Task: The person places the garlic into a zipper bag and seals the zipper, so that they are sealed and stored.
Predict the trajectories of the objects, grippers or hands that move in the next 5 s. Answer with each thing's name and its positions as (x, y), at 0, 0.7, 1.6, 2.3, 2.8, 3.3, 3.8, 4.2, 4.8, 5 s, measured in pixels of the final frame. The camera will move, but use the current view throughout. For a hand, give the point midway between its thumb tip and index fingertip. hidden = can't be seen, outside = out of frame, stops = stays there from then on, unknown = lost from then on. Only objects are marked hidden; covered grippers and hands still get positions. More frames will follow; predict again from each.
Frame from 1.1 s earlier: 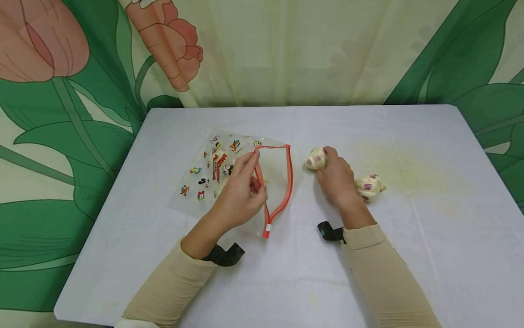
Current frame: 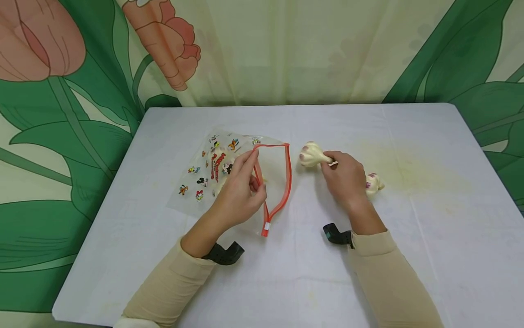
white garlic bulb with purple streaks: (311, 155) (307, 162) (273, 161) (265, 157) (261, 159) (260, 170) stops
right hand: (328, 158) (327, 172) (294, 163) (281, 165) (273, 162) (275, 164) (291, 169) (309, 172) (346, 177) (359, 177)

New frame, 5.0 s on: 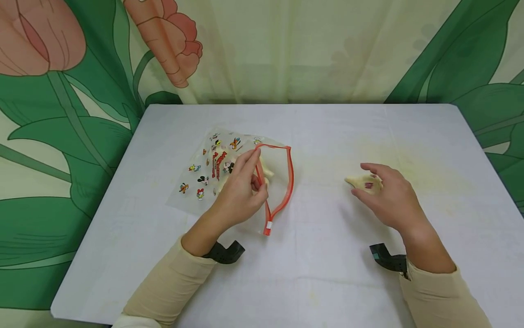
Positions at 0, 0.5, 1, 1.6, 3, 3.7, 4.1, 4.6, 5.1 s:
white garlic bulb with purple streaks: (368, 185) (369, 186) (367, 187) (327, 190) (280, 186) (275, 185) (271, 184) (268, 181) (262, 181)
right hand: (361, 178) (377, 184) (371, 186) (332, 192) (283, 187) (277, 189) (271, 187) (271, 183) (268, 181)

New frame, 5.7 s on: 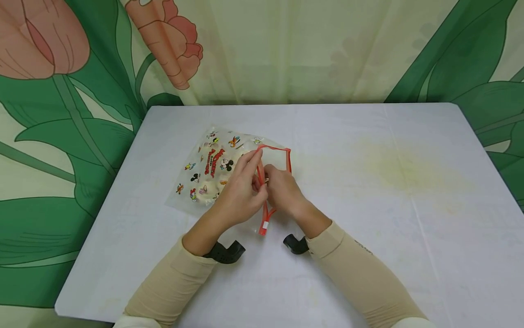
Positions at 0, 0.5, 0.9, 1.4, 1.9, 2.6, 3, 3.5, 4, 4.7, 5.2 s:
clear cartoon-printed bag with red zipper: (228, 173) (227, 172) (228, 173) (229, 173) (232, 175) (233, 176) (233, 176) (233, 176) (233, 177) stops
left hand: (265, 168) (265, 168) (267, 168) (270, 168) (269, 171) (267, 182) (268, 205) (266, 234) stops
right hand: (265, 179) (270, 177) (281, 177) (286, 179) (290, 177) (293, 181) (291, 186) (282, 196) (273, 209) (271, 231) (271, 230)

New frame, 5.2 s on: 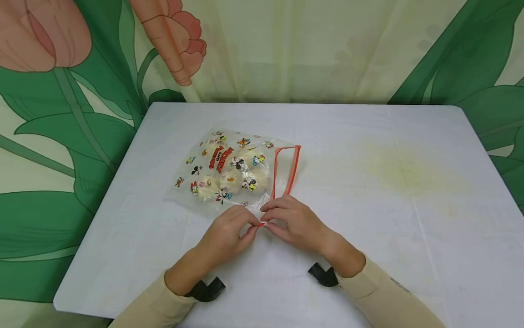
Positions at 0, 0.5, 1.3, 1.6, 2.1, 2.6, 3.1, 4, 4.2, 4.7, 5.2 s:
clear cartoon-printed bag with red zipper: (233, 171) (233, 171) (239, 172) (237, 172) (239, 170) (244, 167) (245, 165) (249, 164) stops
left hand: (260, 228) (257, 227) (246, 217) (239, 210) (234, 206) (228, 200) (218, 193) (213, 188) (213, 189) (212, 188) (213, 192)
right hand: (267, 225) (269, 222) (286, 203) (287, 196) (289, 195) (298, 191) (308, 186) (319, 178) (323, 175) stops

